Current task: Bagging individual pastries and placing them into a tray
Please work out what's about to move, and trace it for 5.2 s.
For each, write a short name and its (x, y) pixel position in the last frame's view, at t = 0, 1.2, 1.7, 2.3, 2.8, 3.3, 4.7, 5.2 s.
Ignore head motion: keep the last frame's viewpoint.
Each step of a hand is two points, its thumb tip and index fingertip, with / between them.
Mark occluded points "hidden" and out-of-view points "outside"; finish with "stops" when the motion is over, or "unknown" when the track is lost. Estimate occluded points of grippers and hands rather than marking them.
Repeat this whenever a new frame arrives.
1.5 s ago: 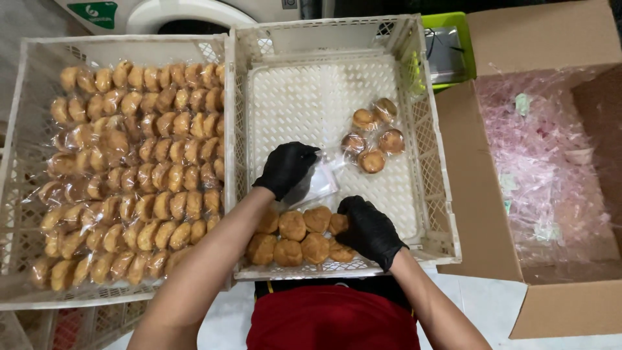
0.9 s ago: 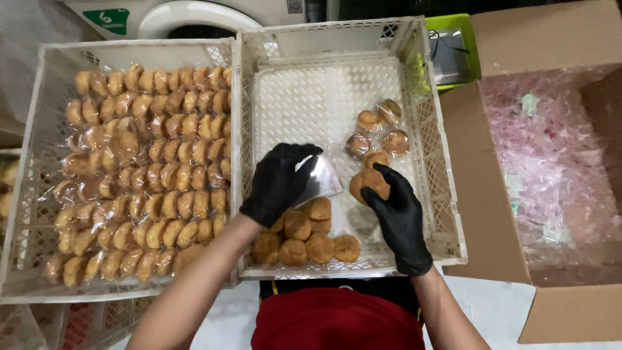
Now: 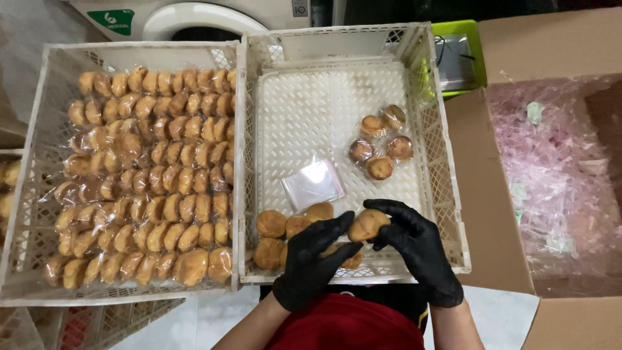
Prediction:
round golden pastry: (367, 226) (349, 257) (373, 267) (366, 248) (365, 251) (363, 280) (408, 178) (408, 178)
round golden pastry: (351, 259) (351, 259) (351, 259) (351, 259) (351, 259) hidden (382, 209) (386, 213)
small clear plastic bag: (348, 231) (352, 255) (373, 264) (366, 248) (367, 248) (361, 282) (408, 178) (408, 178)
small clear plastic bag: hidden hidden hidden hidden hidden hidden (324, 196) (325, 213)
left hand: (353, 243)/(359, 239) (379, 270)/(374, 231) (384, 252)/(384, 219) (361, 228)/(366, 198) (363, 235)/(372, 220) (356, 247)/(359, 224) (320, 211)/(322, 198) (319, 227)/(321, 210)
right hand: (379, 225)/(371, 205) (375, 252)/(375, 259) (394, 221)/(387, 219) (599, 192)/(617, 171) (381, 252)/(393, 230) (381, 246)/(378, 241) (385, 207)/(393, 191) (393, 219)/(399, 206)

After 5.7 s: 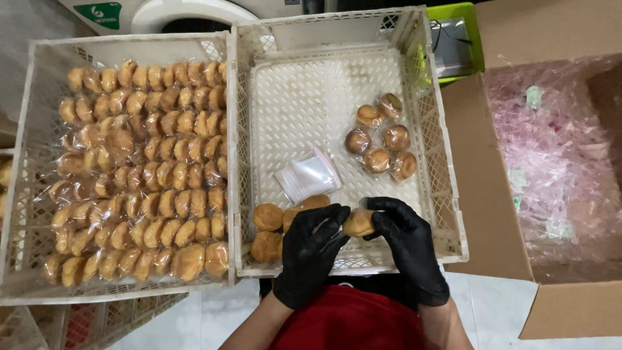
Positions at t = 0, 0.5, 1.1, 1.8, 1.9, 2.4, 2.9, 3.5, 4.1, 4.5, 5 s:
round golden pastry: (359, 223) (352, 230) (357, 247) (369, 259) (367, 258) (370, 247) (364, 281) (393, 140) stops
round golden pastry: (315, 203) (315, 203) (315, 203) (315, 203) (315, 203) (315, 203) (315, 203) (316, 209) (312, 205) (314, 206) (360, 202)
small clear plastic bag: (345, 222) (347, 230) (357, 247) (369, 262) (367, 261) (370, 247) (363, 282) (393, 140) stops
small clear plastic bag: hidden hidden hidden hidden hidden hidden hidden (315, 177) (311, 171) (303, 168) (321, 198)
left hand: (347, 234)/(344, 210) (351, 242)/(343, 213) (366, 246)/(366, 212) (368, 244)/(373, 209) (366, 240)/(371, 207) (356, 217)/(368, 201) (348, 249)/(356, 222) (309, 167)/(294, 151) (307, 152)/(310, 144) (303, 130)/(306, 124) (321, 209)/(318, 196)
right hand: (375, 218)/(369, 203) (378, 243)/(372, 223) (371, 235)/(369, 222) (604, 235)/(621, 241) (597, 223)/(621, 215) (416, 250)/(418, 250) (378, 251)/(374, 248) (314, 223)/(319, 207) (313, 222)/(318, 194) (312, 221)/(320, 203) (365, 212)/(379, 188)

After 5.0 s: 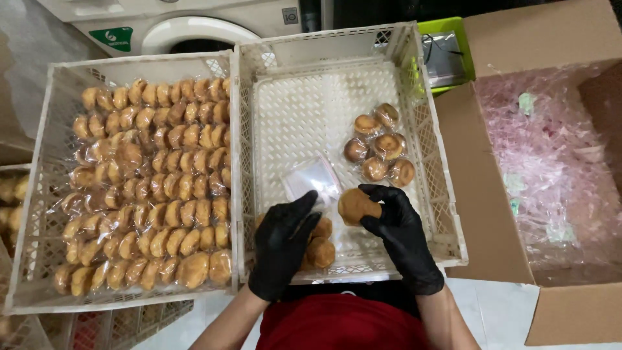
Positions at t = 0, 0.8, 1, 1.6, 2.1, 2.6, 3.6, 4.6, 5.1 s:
round golden pastry: (358, 206) (349, 214) (347, 219) (345, 231) (352, 239) (353, 263) (364, 239) (348, 275) (372, 138)
small clear plastic bag: (319, 202) (337, 216) (339, 222) (342, 232) (350, 241) (353, 263) (363, 242) (349, 276) (372, 138)
left hand: (319, 213)/(316, 200) (348, 241)/(333, 207) (351, 243)/(335, 208) (355, 250)/(346, 217) (361, 255)/(351, 213) (372, 265)/(374, 237) (356, 223)/(363, 197) (348, 260)/(355, 235) (317, 185)/(311, 163)
right hand: (363, 216)/(375, 193) (350, 227)/(362, 203) (352, 235)/(356, 217) (358, 242)/(360, 223) (363, 236)/(360, 222) (373, 265)/(357, 254) (584, 220)/(582, 208) (375, 234)/(368, 228) (335, 222)/(337, 215)

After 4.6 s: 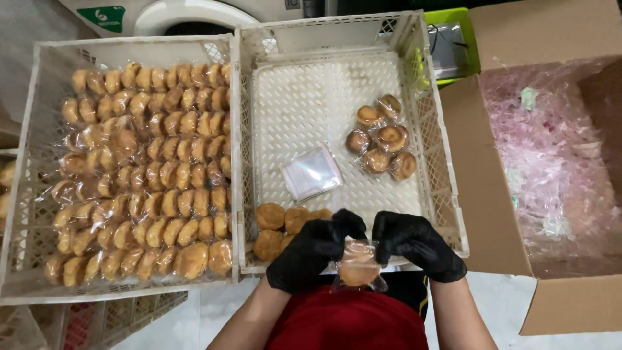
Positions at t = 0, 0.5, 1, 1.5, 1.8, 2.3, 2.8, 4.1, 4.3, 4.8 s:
round golden pastry: (358, 265) (379, 128) stops
round golden pastry: (320, 216) (320, 216) (322, 214) (325, 220) (329, 212) (386, 187) (363, 202) (350, 237) (351, 246) (377, 248)
small clear plastic bag: (358, 266) (379, 128) stops
small clear plastic bag: hidden (323, 172) (318, 173) (319, 172) (312, 172) (334, 175) (344, 208) (349, 237) (350, 246) (376, 248)
left hand: (353, 251)/(360, 226) (319, 175)/(312, 153) (304, 166)/(298, 155) (309, 157)/(314, 145) (307, 151)/(314, 140) (334, 176)/(335, 164) (350, 219)/(343, 202) (362, 244)/(357, 216) (368, 255)/(368, 229) (389, 236)/(388, 203)
right hand: (379, 225)/(372, 220) (338, 213)/(340, 206) (305, 246)/(307, 217) (317, 229)/(318, 203) (320, 223)/(325, 190) (369, 197)/(398, 168) (373, 211)/(381, 184) (370, 244)/(365, 224) (373, 246)/(367, 238) (387, 210)/(393, 201)

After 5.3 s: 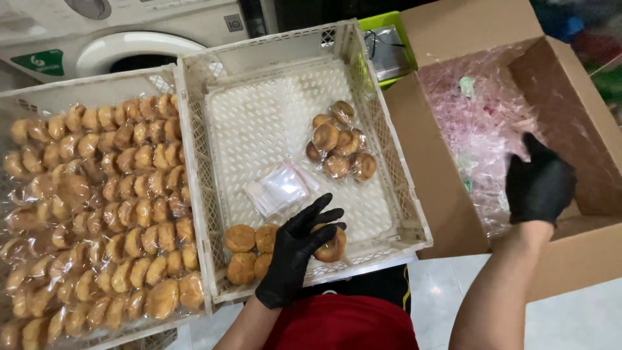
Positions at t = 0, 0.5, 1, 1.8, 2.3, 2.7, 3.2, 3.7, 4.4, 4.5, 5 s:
round golden pastry: (328, 243) (331, 237) (328, 286) (366, 219) stops
round golden pastry: (263, 266) (263, 266) (263, 266) (263, 266) (264, 264) (293, 219) (325, 208) (314, 207) (317, 184) (308, 193) (296, 196)
small clear plastic bag: (328, 244) (333, 236) (326, 291) (366, 219) stops
small clear plastic bag: hidden hidden hidden (282, 186) (280, 185) (272, 189) (287, 216) (291, 210) (290, 195) stops
left hand: (333, 226)/(328, 195) (325, 219)/(331, 202) (326, 260)/(325, 242) (272, 169)/(269, 169) (273, 176)/(277, 157) (278, 177)/(277, 169) (294, 219)/(289, 197) (310, 222)/(296, 189) (296, 207)/(281, 183) (302, 207)/(284, 179) (304, 209)/(287, 182)
right hand: (512, 148)/(516, 127) (350, 237)/(354, 216) (349, 240)/(345, 243) (272, 266)/(273, 232) (257, 273)/(252, 245) (291, 236)/(285, 202) (326, 206)/(336, 184) (324, 217)/(322, 192) (321, 190)/(325, 169) (315, 194)/(317, 175) (311, 200)/(304, 179)

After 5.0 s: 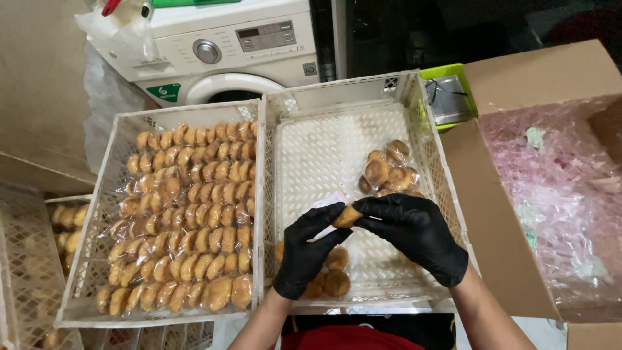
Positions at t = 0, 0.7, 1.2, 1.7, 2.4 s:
round golden pastry: (347, 217) (346, 227) (343, 237) (367, 258) (339, 234)
small clear plastic bag: (341, 220) (346, 225) (343, 237) (367, 256) (339, 236)
left hand: (351, 233)/(340, 205) (349, 239)/(346, 213) (354, 233)/(347, 203) (376, 244)/(370, 207) (325, 214)/(341, 200)
right hand: (360, 224)/(356, 204) (355, 230)/(356, 216) (369, 229)/(355, 219) (376, 214)/(376, 209) (526, 152)/(522, 144)

